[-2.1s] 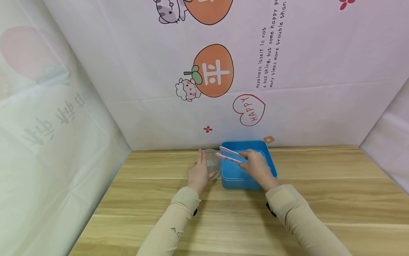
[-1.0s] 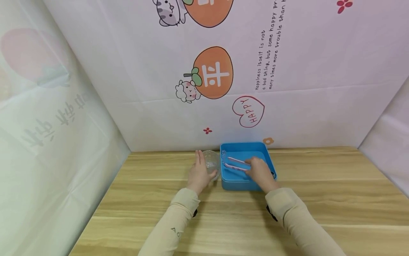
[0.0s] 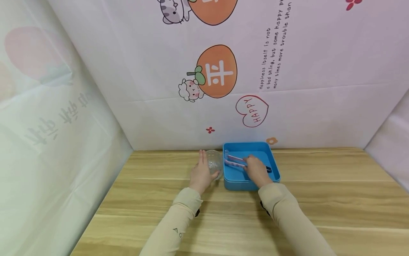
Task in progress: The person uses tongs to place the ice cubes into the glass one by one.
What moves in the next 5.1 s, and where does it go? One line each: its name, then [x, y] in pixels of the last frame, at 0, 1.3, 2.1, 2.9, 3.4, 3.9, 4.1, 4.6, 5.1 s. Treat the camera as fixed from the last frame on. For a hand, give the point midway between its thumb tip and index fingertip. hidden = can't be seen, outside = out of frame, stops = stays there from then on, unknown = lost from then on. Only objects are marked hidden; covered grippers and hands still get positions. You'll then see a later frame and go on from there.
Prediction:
pink tongs: [240, 163] [244, 161] [247, 153] [233, 156] [230, 158] [232, 156] [236, 153] [240, 155] [239, 158]
clear ice cube: [228, 159] [230, 156] [232, 148] [217, 152] hidden hidden hidden hidden hidden
right hand: [247, 163] [251, 162] [256, 156] [242, 158] [239, 161] [241, 158] [244, 155] [247, 157] [247, 160]

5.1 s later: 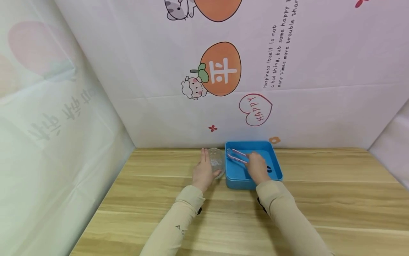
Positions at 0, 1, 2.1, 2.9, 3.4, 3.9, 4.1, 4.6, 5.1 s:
pink tongs: [241, 157] [240, 158] [250, 155] [241, 152] [235, 156] [232, 159] [232, 159] [232, 158] [239, 152]
clear ice cube: [229, 154] [229, 153] [237, 149] [225, 146] [219, 151] [216, 155] [216, 156] hidden hidden
right hand: [249, 159] [247, 160] [258, 157] [250, 155] [244, 159] [241, 162] [241, 162] [241, 161] [247, 155]

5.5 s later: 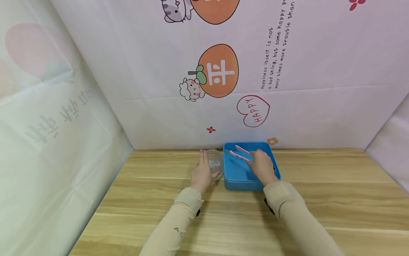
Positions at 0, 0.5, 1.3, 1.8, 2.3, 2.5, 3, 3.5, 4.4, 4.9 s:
pink tongs: [245, 154] [240, 157] [237, 156] [236, 156] [242, 156] [246, 155] [251, 151] [240, 151] [231, 159] [229, 160]
clear ice cube: [227, 151] [227, 151] [227, 151] [227, 152] [232, 152] [234, 151] [237, 146] [224, 146] [215, 154] hidden
right hand: [252, 157] [249, 160] [244, 157] [244, 157] [250, 158] [253, 158] [260, 154] [249, 155] [239, 161] [238, 163]

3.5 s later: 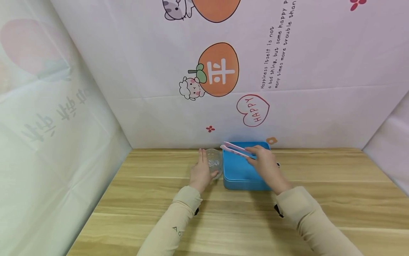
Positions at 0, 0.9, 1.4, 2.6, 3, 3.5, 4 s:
pink tongs: [240, 151] [231, 158] [228, 159] [234, 156] [244, 149] [265, 143] [291, 148]
clear ice cube: [224, 145] [215, 153] hidden hidden hidden hidden hidden
right hand: [249, 154] [239, 160] [238, 162] [243, 159] [253, 153] [274, 148] [298, 155]

